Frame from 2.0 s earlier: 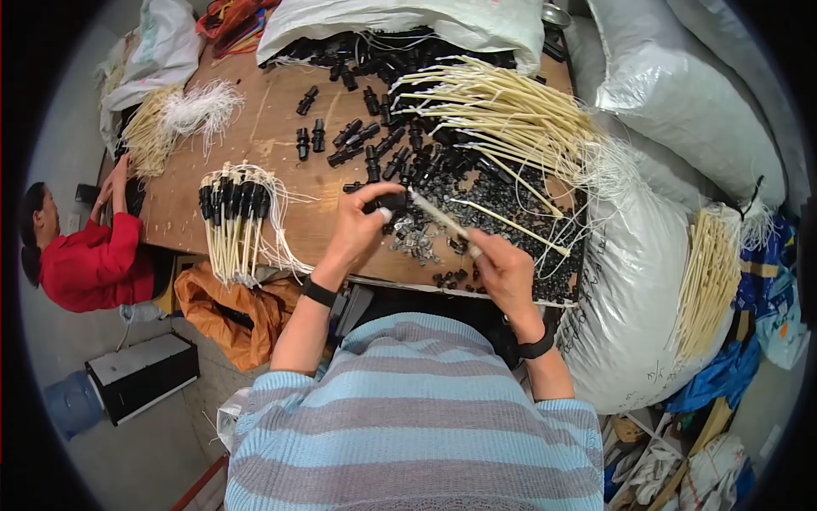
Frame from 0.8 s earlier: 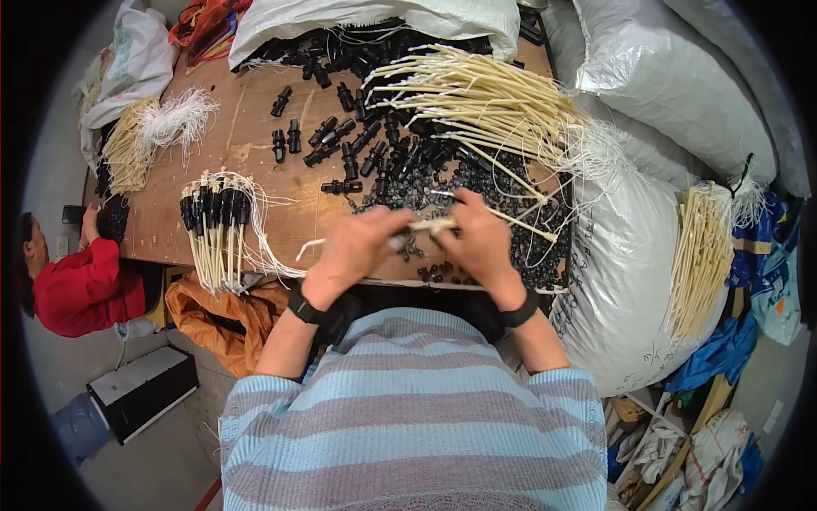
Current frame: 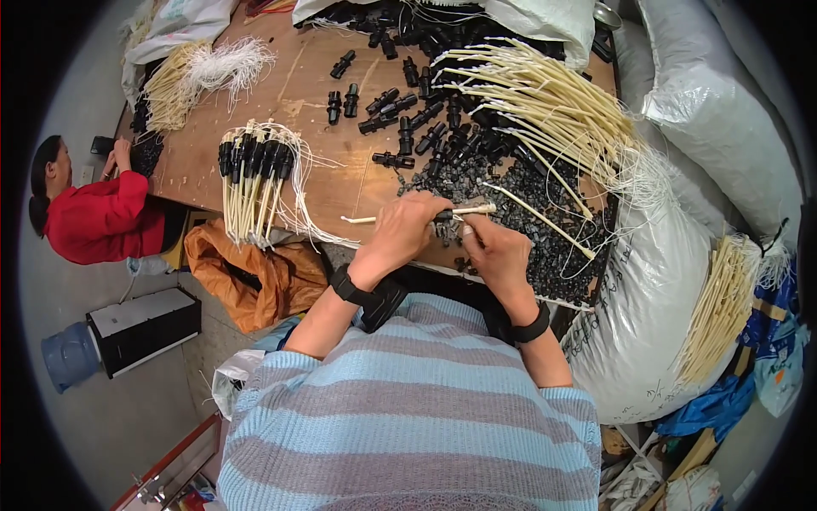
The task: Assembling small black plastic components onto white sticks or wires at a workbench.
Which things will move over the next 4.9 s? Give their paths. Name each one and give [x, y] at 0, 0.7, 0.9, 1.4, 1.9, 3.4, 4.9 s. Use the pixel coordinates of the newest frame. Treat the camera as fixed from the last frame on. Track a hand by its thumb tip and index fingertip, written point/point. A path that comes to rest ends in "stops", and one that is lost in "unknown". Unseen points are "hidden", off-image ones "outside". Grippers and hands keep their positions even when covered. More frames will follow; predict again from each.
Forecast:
black plastic connector: [443, 216] [443, 236] [448, 245] [454, 239] [443, 216] [285, 158] [296, 160]
cream stick with string: [431, 215] [422, 234] [430, 250] [428, 246] [435, 220] [277, 183] [283, 193]
black plastic connector: [393, 161] [393, 161] [393, 161] [393, 161] [393, 161] [393, 161] [407, 194]
cream stick with string: [541, 218] [541, 218] [541, 218] [541, 218] [541, 218] [541, 218] [450, 210]
left hand: [422, 222]/[445, 204] [435, 233]/[445, 229] [413, 205]/[426, 197] [423, 207]/[428, 197] [449, 219]/[456, 205] [297, 162]/[289, 146] [402, 202]/[421, 184]
right hand: [464, 226]/[466, 219] [454, 238]/[452, 226] [461, 237]/[457, 228] [469, 223]/[467, 223] [461, 218]/[458, 218] [438, 239]/[433, 214] [473, 238]/[463, 215]

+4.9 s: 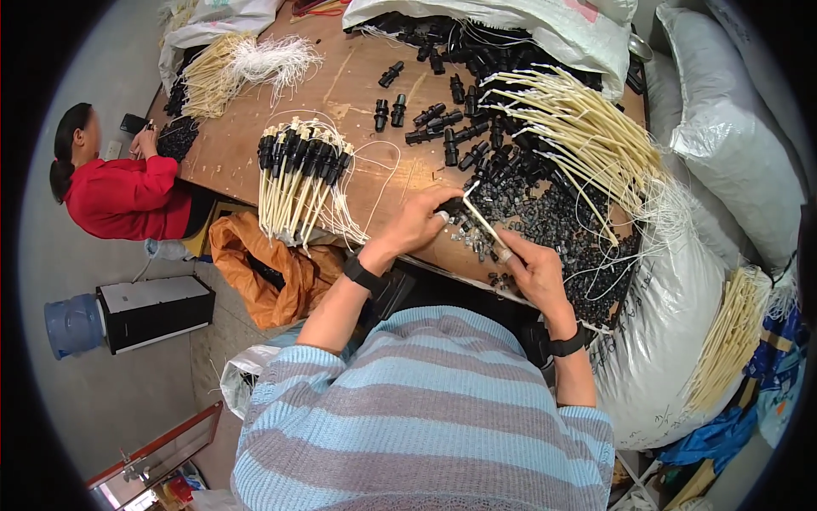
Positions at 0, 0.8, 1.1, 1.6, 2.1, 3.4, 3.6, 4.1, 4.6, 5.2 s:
black plastic connector: [451, 206] [445, 198] [476, 222] [479, 238] [481, 240] [485, 238] [483, 243] [484, 256] [500, 233] [500, 244]
cream stick with string: [486, 226] [435, 207] [462, 227] [445, 232] [447, 236] [448, 234] [452, 243] [458, 261] [470, 226] [473, 240]
left hand: [442, 214]/[461, 199] [457, 215]/[461, 203] [471, 234]/[481, 218] [459, 239]/[483, 224] [459, 243]/[485, 228] [464, 241]/[487, 229] [472, 250]/[494, 236] [454, 221]/[465, 214] [488, 234]/[501, 228] [486, 247]/[508, 226]
right hand: [506, 255]/[499, 233] [555, 262]/[548, 255] [495, 252]/[493, 240] [496, 247]/[495, 240] [498, 251]/[498, 241] [500, 250]/[500, 242] [494, 253]/[492, 240] [496, 253]/[492, 242] [510, 237]/[508, 231] [523, 244]/[520, 227]

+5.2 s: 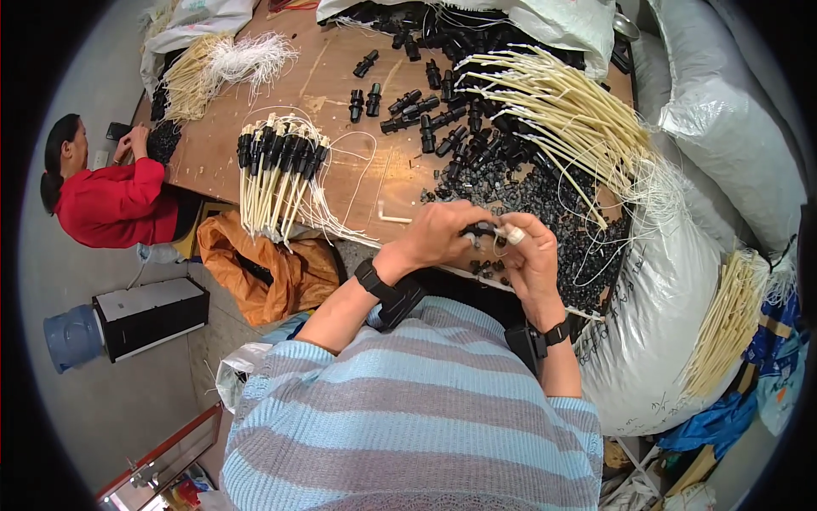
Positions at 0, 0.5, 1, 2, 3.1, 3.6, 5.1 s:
black plastic connector: [479, 230] [460, 227] [320, 152] hidden hidden hidden hidden
cream stick with string: [453, 227] [413, 216] [307, 182] hidden hidden hidden hidden
black plastic connector: [426, 134] [426, 134] [426, 134] [430, 180] [444, 191] [442, 193] [471, 236]
cream stick with string: hidden hidden hidden hidden [460, 179] [491, 218] [479, 236]
left hand: [467, 234]/[489, 211] [458, 230]/[472, 219] [330, 165]/[319, 141] [427, 188]/[434, 170] [434, 200]/[453, 179] [433, 202]/[459, 181] [461, 232]/[483, 221]
right hand: [504, 229]/[501, 212] [477, 229]/[481, 225] [476, 226]/[478, 202] [574, 164]/[571, 170] [505, 213]/[508, 210] [523, 249]/[522, 242] [513, 257]/[514, 231]

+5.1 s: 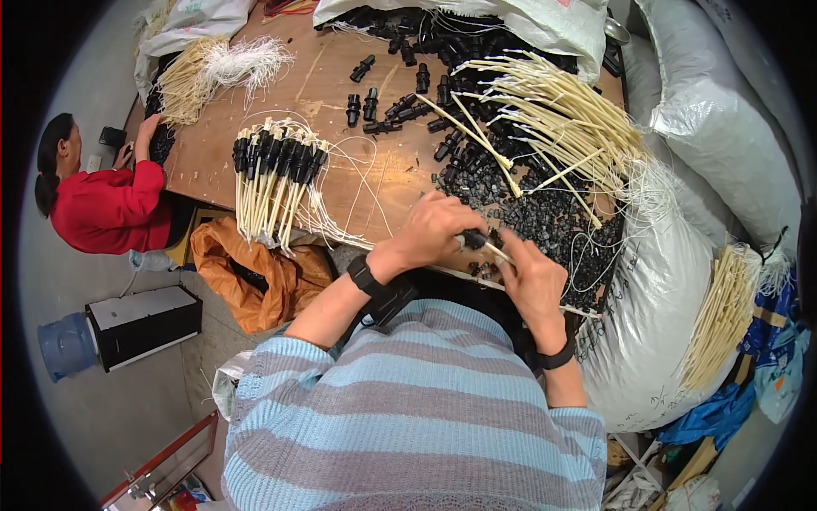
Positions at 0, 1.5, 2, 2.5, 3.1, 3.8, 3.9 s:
black plastic connector: [471, 239] [460, 240] [460, 256] [469, 245] [467, 227] [476, 232] [473, 232]
cream stick with string: [477, 239] [435, 236] [434, 263] [441, 249] [450, 220] [447, 229] [444, 228]
left hand: [460, 235]/[482, 224] [448, 243]/[474, 227] [431, 220]/[445, 210] [440, 215]/[448, 203] [467, 228]/[474, 213] [466, 238]/[489, 221] [465, 236]/[488, 220]
right hand: [512, 259]/[512, 233] [472, 242]/[470, 232] [474, 247]/[470, 240] [486, 235]/[481, 230] [482, 228]/[481, 216] [501, 243]/[497, 225] [498, 247]/[495, 226]

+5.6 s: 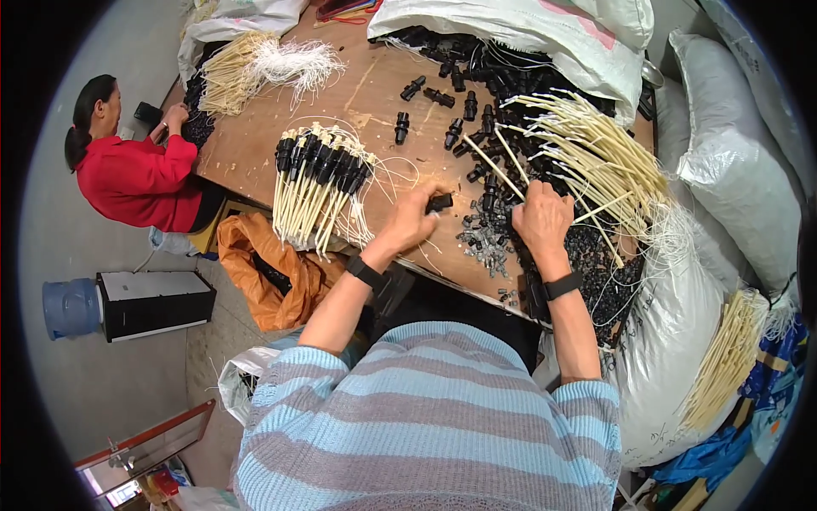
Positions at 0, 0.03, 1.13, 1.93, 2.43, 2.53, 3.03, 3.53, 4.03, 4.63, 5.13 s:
black plastic connector: [438, 203] [442, 204] [466, 218] [481, 240] [484, 262] [485, 260] [492, 273] [497, 255] [492, 255] [492, 256] [481, 238]
cream stick with string: [498, 171] [496, 172] [453, 229] [445, 239] [456, 256] [456, 251] [468, 276] [481, 254] [476, 253] [463, 258] [440, 240]
left hand: [434, 213]/[442, 192] [438, 213]/[448, 192] [460, 225]/[466, 224] [459, 245]/[482, 228] [475, 263]/[494, 246] [476, 254]/[490, 243] [460, 202]/[468, 189] [497, 250]/[507, 241] [488, 250]/[495, 243] [483, 261]/[502, 249] [469, 238]/[474, 226]
right hand: [530, 199]/[533, 195] [528, 201]/[532, 199] [496, 270]/[491, 253] [507, 257]/[506, 249] [497, 266]/[496, 253] [497, 265]/[496, 251] [508, 267]/[506, 262] [510, 252]/[508, 250] [507, 254]/[508, 250] [519, 268]/[515, 250] [501, 253]/[508, 246]

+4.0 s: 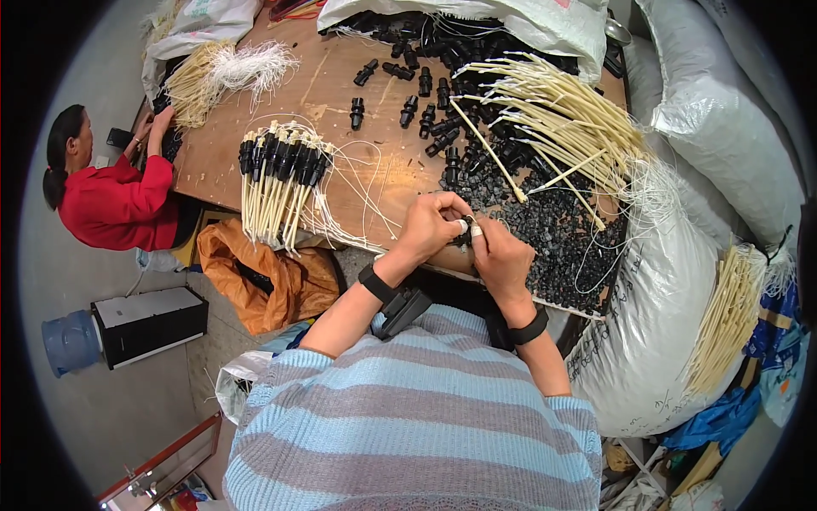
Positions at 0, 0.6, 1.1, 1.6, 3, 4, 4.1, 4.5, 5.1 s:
black plastic connector: [462, 230] [462, 231] [448, 213] [332, 176] stops
cream stick with string: [447, 230] [432, 236] [407, 220] [316, 204] stops
black plastic connector: hidden hidden hidden hidden [438, 180] [451, 217] [452, 217] [465, 237] [459, 242]
cream stick with string: [489, 149] [489, 149] [489, 149] [489, 149] [484, 215] [420, 226] [419, 221] [428, 234] [426, 240]
left hand: [460, 225]/[466, 218] [454, 238]/[474, 223] [436, 215]/[440, 202] [407, 173]/[420, 152] [431, 190]/[447, 176] [441, 226]/[456, 205] [434, 226]/[453, 206] [446, 238]/[471, 218] [452, 237]/[459, 232]
right hand: [478, 227]/[479, 223] [492, 241]/[486, 222] [472, 227]/[478, 219] [492, 195]/[496, 184] [512, 251]/[512, 241] [477, 238]/[476, 232] [483, 233]/[481, 228] [480, 240]/[479, 230] [473, 245]/[468, 229]

